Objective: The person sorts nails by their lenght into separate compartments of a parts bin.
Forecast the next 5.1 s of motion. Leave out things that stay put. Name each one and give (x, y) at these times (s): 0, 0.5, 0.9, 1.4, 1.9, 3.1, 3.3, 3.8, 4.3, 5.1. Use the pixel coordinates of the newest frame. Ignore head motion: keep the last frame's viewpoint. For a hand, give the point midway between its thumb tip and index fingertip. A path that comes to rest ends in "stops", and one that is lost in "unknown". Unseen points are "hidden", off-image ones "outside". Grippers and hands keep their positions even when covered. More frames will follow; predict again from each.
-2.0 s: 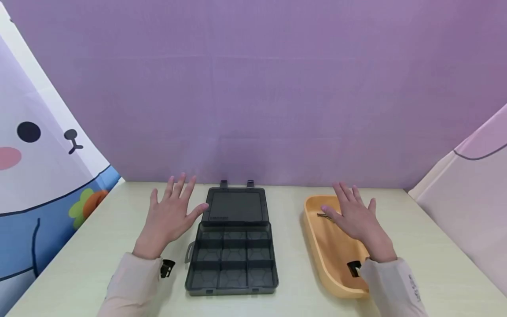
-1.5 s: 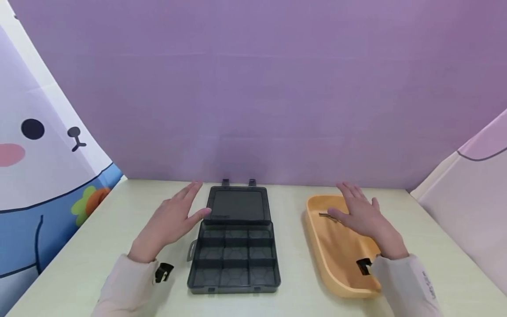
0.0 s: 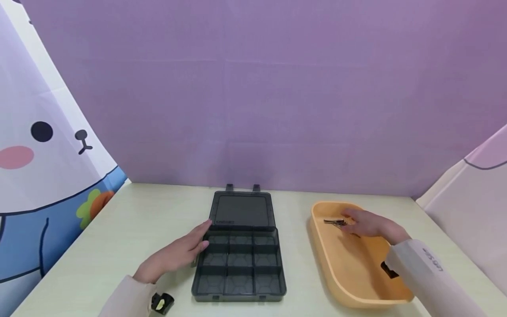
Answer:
long steel nail: hidden hidden hidden hidden (347, 227) (317, 219) (305, 223) (277, 247) (269, 252) (271, 260)
right hand: (340, 222) (345, 233) (346, 232) (347, 234) (346, 226) (326, 218) (313, 221) (285, 241) (274, 245) (283, 237)

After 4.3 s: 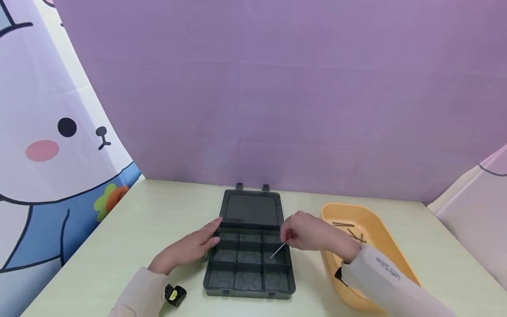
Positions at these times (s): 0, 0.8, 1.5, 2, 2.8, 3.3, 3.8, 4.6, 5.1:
long steel nail: (360, 242) (360, 242) (360, 242) (360, 242) (352, 235) (348, 232) (356, 227) (340, 218) (313, 218)
right hand: (284, 243) (294, 235) (333, 230) (345, 237) (352, 238) (353, 240) (357, 229) (336, 219) (312, 221)

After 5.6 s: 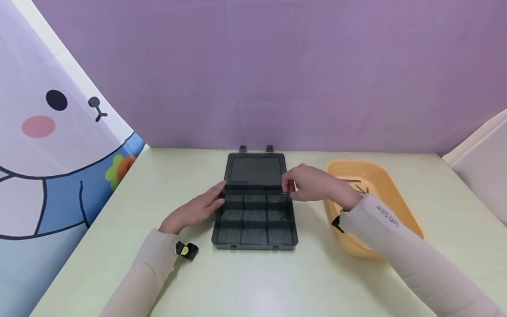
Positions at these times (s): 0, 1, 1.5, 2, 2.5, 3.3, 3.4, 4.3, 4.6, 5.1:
long steel nail: (288, 193) hidden hidden (286, 217) stops
right hand: (288, 195) (275, 208) (281, 200) (320, 185) (343, 183) (354, 191) (354, 192) (357, 193) (355, 194) (354, 188)

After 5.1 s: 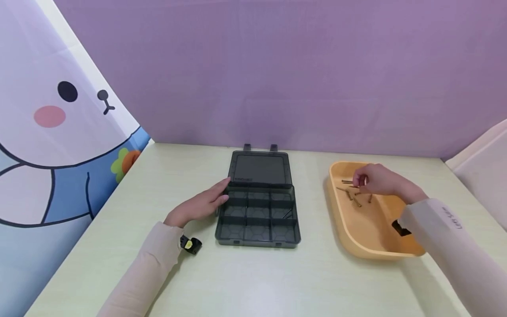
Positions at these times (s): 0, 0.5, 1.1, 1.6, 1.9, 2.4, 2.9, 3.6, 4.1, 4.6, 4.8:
long steel nail: (356, 187) (337, 188) (305, 196) (294, 199) (286, 196) (279, 202) (279, 210) (280, 220) stops
right hand: (357, 189) (339, 189) (309, 195) (297, 198) (288, 196) (282, 201) (286, 201) (291, 202) (332, 182) (352, 184) (352, 185)

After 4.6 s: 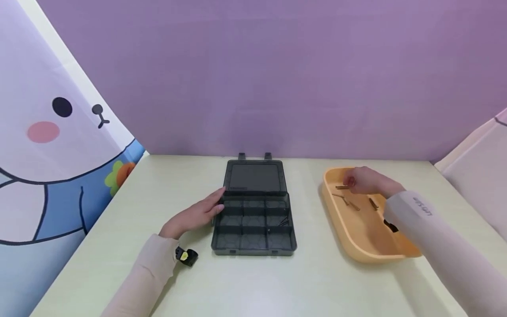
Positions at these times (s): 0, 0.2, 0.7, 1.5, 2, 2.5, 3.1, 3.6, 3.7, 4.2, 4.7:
long steel nail: (345, 186) (345, 186) (346, 193) (351, 188) (351, 182) (325, 187) (289, 202) (276, 211) (276, 212) (280, 216) (284, 220)
right hand: (346, 188) (345, 189) (353, 193) (356, 190) (356, 184) (332, 188) (295, 202) (282, 211) (281, 211) (289, 206) (328, 191)

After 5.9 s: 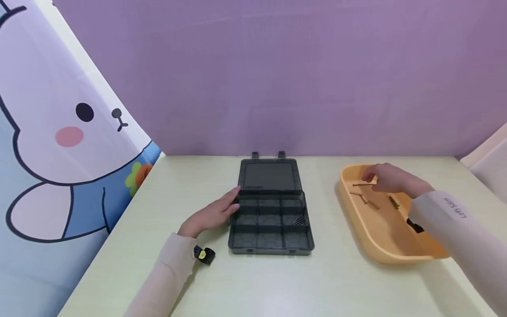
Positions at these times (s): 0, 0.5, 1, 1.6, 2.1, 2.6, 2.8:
long steel nail: (363, 185) (363, 186) (367, 188) (368, 181) (351, 179) (321, 187) (311, 195)
right hand: (367, 185) (366, 187) (371, 196) (374, 184) (358, 181) (329, 189) (318, 196)

